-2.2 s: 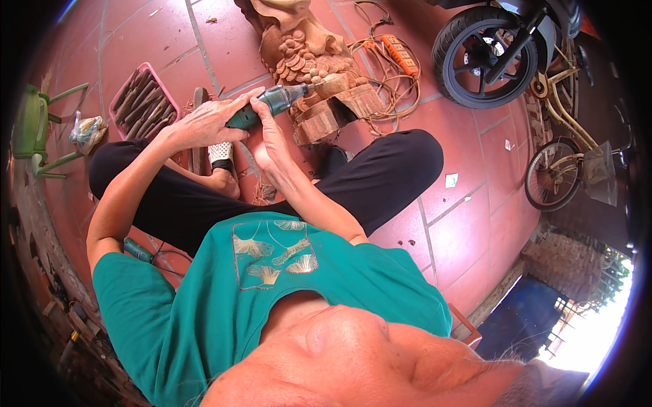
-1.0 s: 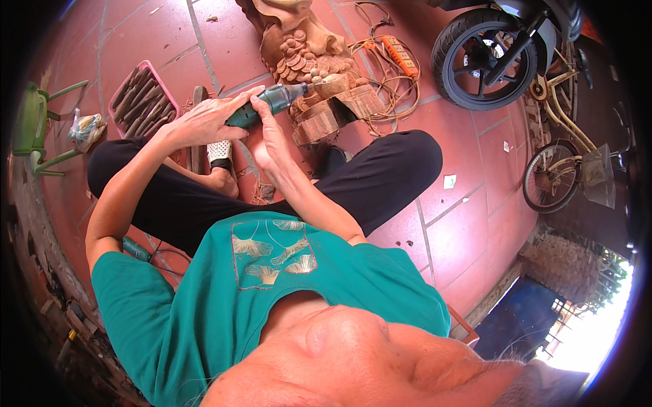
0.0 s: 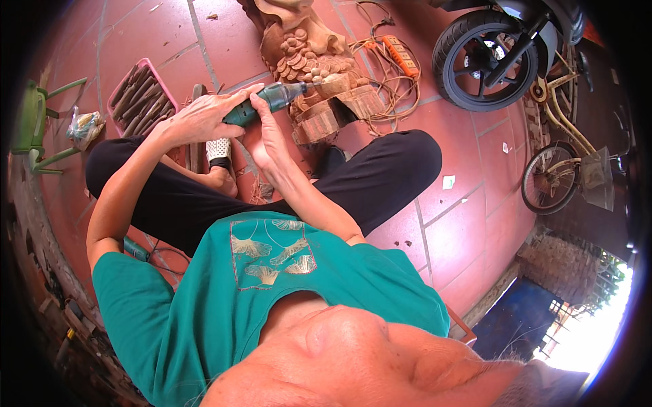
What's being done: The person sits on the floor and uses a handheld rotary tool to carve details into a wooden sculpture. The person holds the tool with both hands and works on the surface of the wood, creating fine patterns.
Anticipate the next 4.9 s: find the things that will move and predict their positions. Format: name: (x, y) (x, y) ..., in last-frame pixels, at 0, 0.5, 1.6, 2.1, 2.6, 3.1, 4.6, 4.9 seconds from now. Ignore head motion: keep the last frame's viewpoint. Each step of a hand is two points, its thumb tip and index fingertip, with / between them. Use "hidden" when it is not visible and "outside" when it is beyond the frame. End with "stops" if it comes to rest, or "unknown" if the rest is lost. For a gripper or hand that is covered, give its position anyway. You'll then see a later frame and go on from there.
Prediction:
green handheld rotary tool: (262, 103) (262, 102) (263, 105) (272, 95) (267, 96) (274, 94) (231, 54) (239, 52)
left hand: (235, 132)/(260, 83) (237, 132)/(261, 82) (237, 135)/(262, 84) (239, 119)/(269, 73) (235, 124)/(265, 75) (240, 120)/(269, 74) (204, 84)/(238, 34) (208, 77)/(244, 31)
right hand: (254, 97)/(246, 91) (254, 97)/(246, 92) (255, 99)/(247, 93) (265, 86)/(254, 82) (259, 89)/(248, 85) (266, 85)/(254, 81) (228, 43)/(216, 43) (238, 40)/(224, 39)

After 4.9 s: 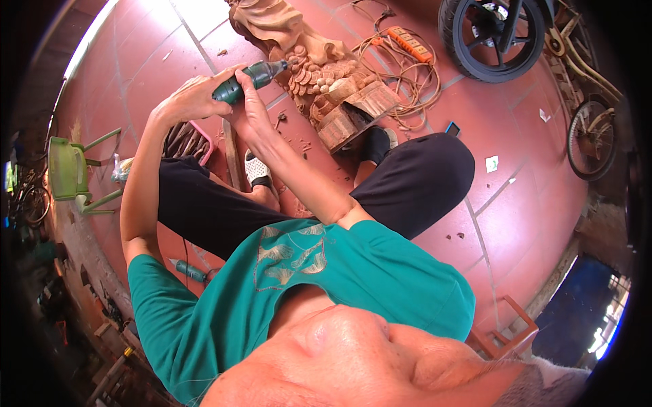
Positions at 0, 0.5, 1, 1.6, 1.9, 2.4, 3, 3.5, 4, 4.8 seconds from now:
green handheld rotary tool: (247, 81) (252, 75) (214, 36) (207, 43) (204, 45) (201, 57) (228, 58) (232, 87) (235, 93) (239, 95)
carved wooden sculpture: (314, 69) (314, 69) (314, 69) (322, 78) (325, 80) (312, 85) (299, 86) stops
left hand: (224, 111)/(244, 63) (232, 99)/(250, 57) (213, 53)/(213, 31) (210, 46)/(212, 33) (208, 46)/(210, 32) (209, 46)/(210, 28) (212, 88)/(214, 53) (208, 112)/(221, 74) (208, 116)/(225, 75) (211, 118)/(230, 77)
right hand: (241, 72)/(231, 73) (248, 71)/(238, 74) (428, 65)/(426, 65) (398, 104)/(388, 98) (384, 111)/(382, 109) (358, 120)/(370, 118) (378, 49)/(360, 52) (245, 73)/(235, 79) stops

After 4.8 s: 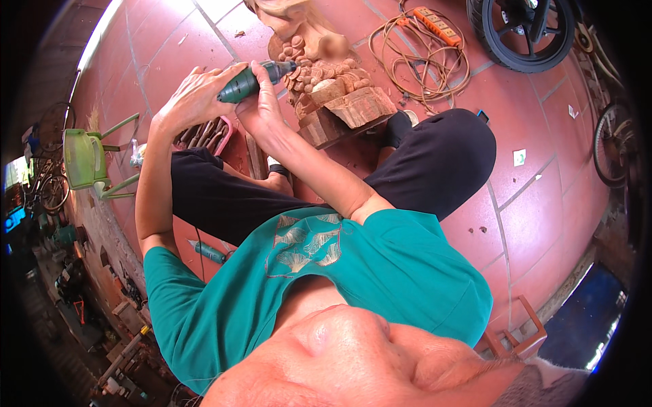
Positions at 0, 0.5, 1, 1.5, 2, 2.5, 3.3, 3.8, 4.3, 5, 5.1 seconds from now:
left hand: (224, 104)/(243, 61) (227, 103)/(245, 61) (226, 100)/(244, 59) (226, 100)/(242, 59) (226, 103)/(246, 61) (223, 100)/(240, 60) (225, 101)/(241, 60) (223, 106)/(240, 62) (221, 111)/(238, 65) (227, 115)/(235, 71) (227, 114)/(234, 71)
right hand: (257, 61)/(247, 64) (258, 64)/(251, 66) (254, 61)/(249, 63) (253, 60)/(249, 63) (258, 64)/(249, 66) (251, 61)/(246, 64) (251, 62)/(246, 64) (252, 65)/(245, 67) (251, 67)/(245, 69) (243, 73)/(241, 73) (243, 72)/(241, 73)

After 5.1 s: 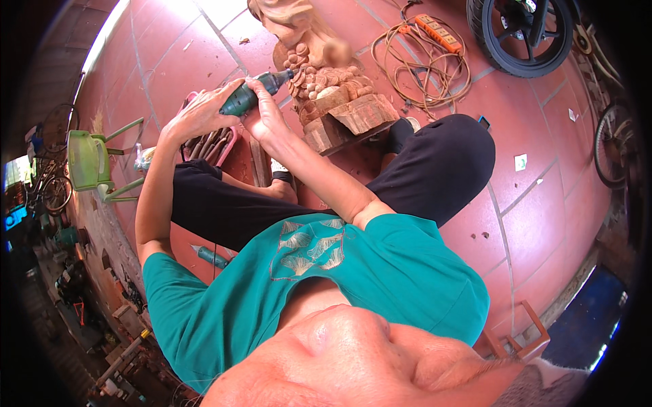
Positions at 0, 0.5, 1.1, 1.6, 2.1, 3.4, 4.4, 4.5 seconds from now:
green handheld rotary tool: (253, 93) (256, 97) (256, 98) (255, 95) (256, 96) (260, 100) stops
right hand: (249, 79)/(246, 80) (250, 85)/(249, 85) (249, 87)/(249, 86) (248, 84)/(248, 85) (247, 84)/(248, 84) (249, 91)/(250, 92) stops

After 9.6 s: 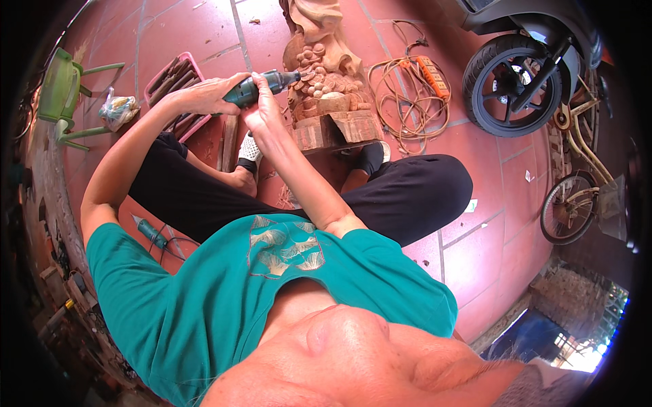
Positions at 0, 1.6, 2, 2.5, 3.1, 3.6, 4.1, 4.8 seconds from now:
green handheld rotary tool: (259, 86) (259, 89) (258, 88) (259, 84) (259, 84) (259, 86) (262, 81) (252, 70)
left hand: (232, 111)/(249, 76) (233, 113)/(249, 77) (232, 111)/(250, 75) (233, 108)/(250, 73) (233, 108)/(250, 73) (231, 109)/(249, 74) (236, 105)/(252, 70) (225, 98)/(246, 57)
right hand: (255, 74)/(252, 75) (253, 75)/(251, 76) (253, 74)/(253, 74) (255, 71)/(252, 72) (255, 71)/(251, 71) (254, 72)/(252, 73) (255, 68)/(255, 70) (244, 55)/(241, 56)

